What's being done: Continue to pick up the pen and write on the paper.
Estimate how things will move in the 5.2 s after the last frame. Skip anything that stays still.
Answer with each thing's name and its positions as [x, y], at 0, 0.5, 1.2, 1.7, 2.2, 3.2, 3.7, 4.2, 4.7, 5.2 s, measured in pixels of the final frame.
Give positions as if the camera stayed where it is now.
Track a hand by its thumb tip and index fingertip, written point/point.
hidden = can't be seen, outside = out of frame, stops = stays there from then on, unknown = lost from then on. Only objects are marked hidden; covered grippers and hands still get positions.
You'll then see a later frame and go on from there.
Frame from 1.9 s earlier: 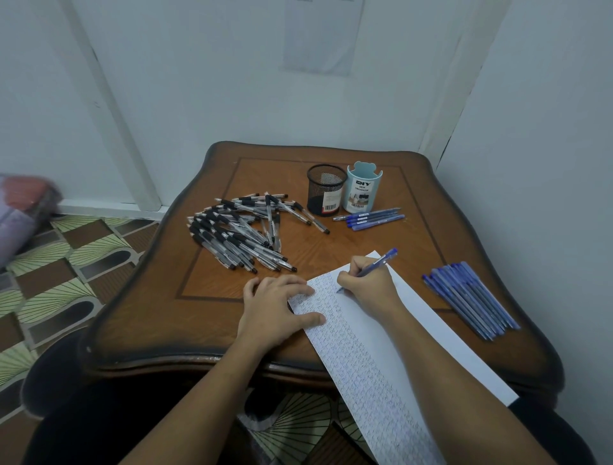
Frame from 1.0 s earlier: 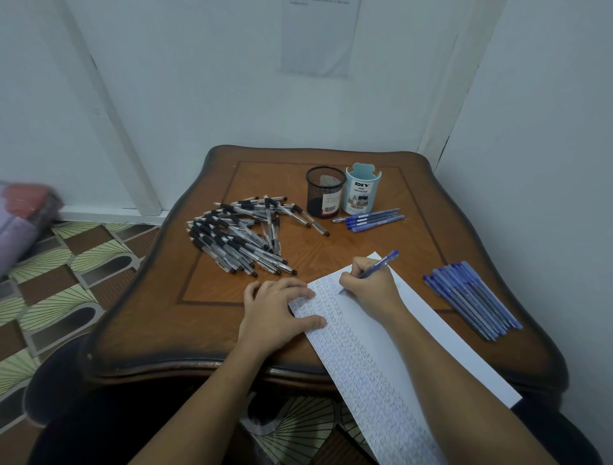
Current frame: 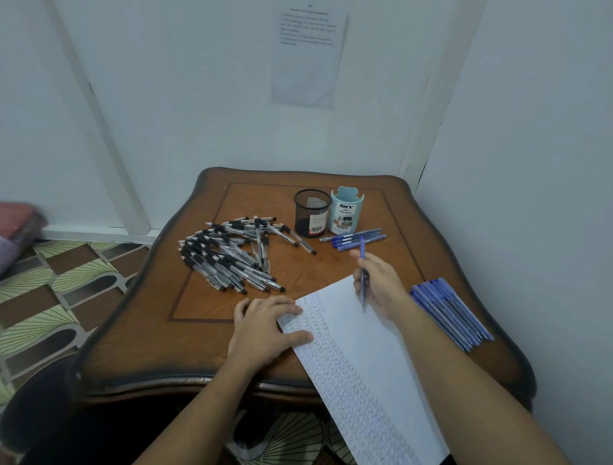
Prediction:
blue ballpoint pen: [363, 271] [471, 300] hidden hidden hidden hidden hidden hidden hidden hidden
light blue ballpoint pen: [362, 243] [362, 243] [362, 243] [356, 245] [368, 277] [357, 285] [355, 291] stops
blue pen cap: [344, 247] [344, 247] [344, 247] [344, 247] [337, 272] stops
right hand: [359, 261]/[346, 256] [466, 295]/[463, 290] [381, 253]/[369, 246] [350, 245]/[350, 247] [340, 271]/[341, 266] [326, 273]/[333, 289] [330, 300]/[339, 308] [330, 298]/[340, 306] stops

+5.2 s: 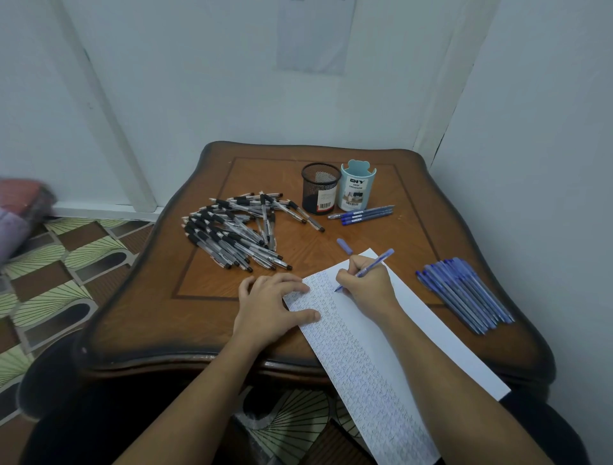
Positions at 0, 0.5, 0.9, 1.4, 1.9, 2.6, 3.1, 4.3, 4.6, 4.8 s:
light blue ballpoint pen: [366, 269] [367, 268] [384, 258] [353, 261] [338, 287] [354, 271] [334, 275] [362, 264] [487, 268] [488, 286]
blue pen cap: [345, 245] [345, 245] [345, 245] [338, 247] [307, 283] [299, 281] [302, 281] [337, 256] [471, 243] [471, 265]
left hand: [325, 312]/[313, 286] [324, 311]/[313, 287] [322, 311]/[312, 287] [321, 310]/[312, 284] [294, 281]/[301, 282] [288, 279]/[294, 283] [292, 279]/[296, 281] [318, 299]/[307, 274] [320, 309]/[310, 281] [321, 308]/[311, 282]
right hand: [340, 274]/[350, 283] [341, 275]/[350, 285] [368, 233]/[354, 257] [346, 246]/[348, 247] [309, 285]/[305, 277] [341, 268]/[339, 273] [321, 272]/[317, 274] [369, 264]/[360, 262] [488, 272]/[481, 262] [493, 284]/[481, 280]

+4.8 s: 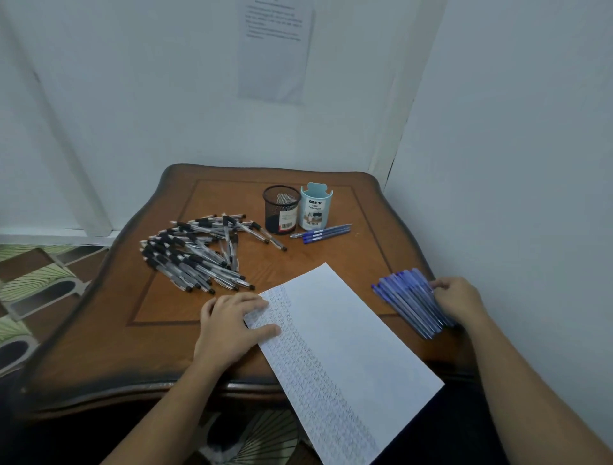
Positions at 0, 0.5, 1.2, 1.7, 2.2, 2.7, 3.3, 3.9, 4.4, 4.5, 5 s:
blue ballpoint pen: [328, 236] [328, 236] [335, 247] [332, 228] [326, 252] [320, 273] [316, 280] stops
right hand: [437, 292]/[428, 289] [400, 253]/[393, 249] [327, 241]/[328, 242] [321, 228]/[317, 211] [335, 232]/[310, 251] [287, 268]/[298, 283] [292, 288]/[303, 296] stops

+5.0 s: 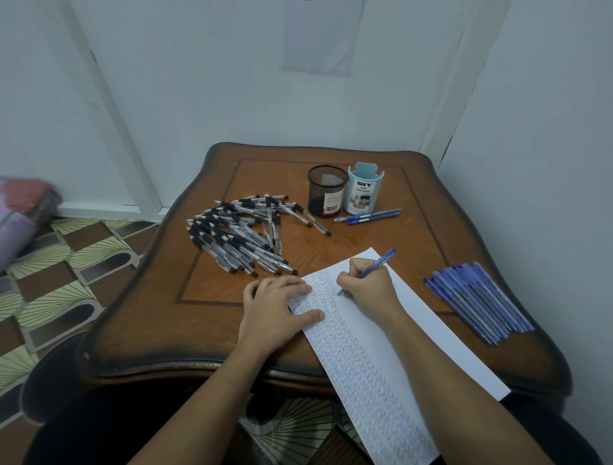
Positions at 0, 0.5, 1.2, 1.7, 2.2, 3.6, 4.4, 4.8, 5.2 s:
blue ballpoint pen: [369, 270] [380, 267] [372, 256] [426, 252] [492, 289] hidden hidden hidden hidden
blue ballpoint pen: [372, 216] [372, 216] [372, 216] [372, 216] [372, 216] [383, 212] [371, 270] [372, 276] [370, 275]
right hand: [341, 275]/[350, 286] [352, 263]/[357, 276] [372, 240]/[356, 244] [429, 257]/[418, 252] [478, 279]/[472, 272] [378, 211]/[368, 202] [346, 255]/[345, 267] [343, 279]/[354, 291] [341, 279]/[352, 291]

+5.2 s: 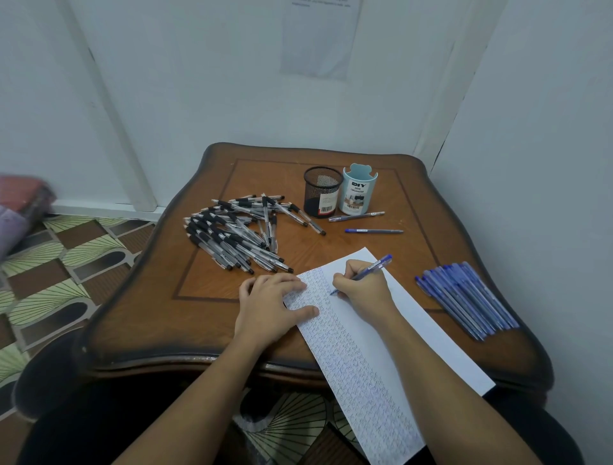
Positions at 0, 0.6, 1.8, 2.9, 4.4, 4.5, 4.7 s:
blue ballpoint pen: [374, 231] [374, 231] [374, 231] [374, 231] [371, 229] [370, 234] [367, 218]
right hand: [335, 277]/[346, 288] [339, 275]/[348, 287] [339, 277]/[347, 289] [366, 244]/[354, 256] [371, 237]/[366, 225] [368, 233]/[371, 231] [370, 224]/[363, 211]

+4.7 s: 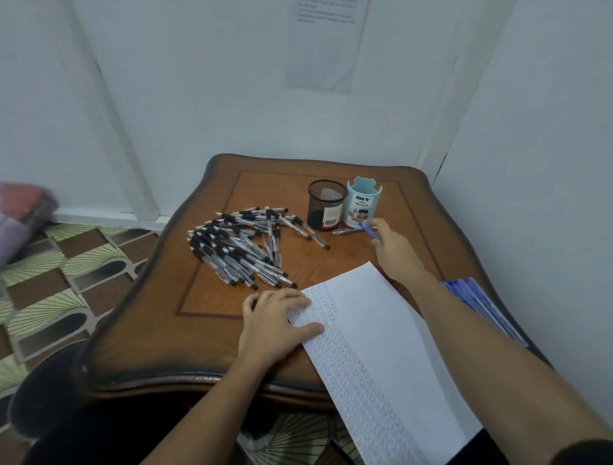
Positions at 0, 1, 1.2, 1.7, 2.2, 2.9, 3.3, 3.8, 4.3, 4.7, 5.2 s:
blue ballpoint pen: [374, 236] [388, 250] [396, 268] [378, 283] [373, 293] [371, 293] [373, 293] [373, 293] [374, 292] [390, 287] [375, 291]
right hand: [375, 239]/[367, 225] [376, 249]/[368, 230] [377, 248]/[371, 235] [357, 269]/[357, 284] [341, 293]/[355, 308] [341, 294]/[352, 307] [342, 293]/[353, 308] [344, 294]/[353, 308] [345, 292]/[354, 307] [365, 273]/[364, 295] [378, 267]/[365, 279]

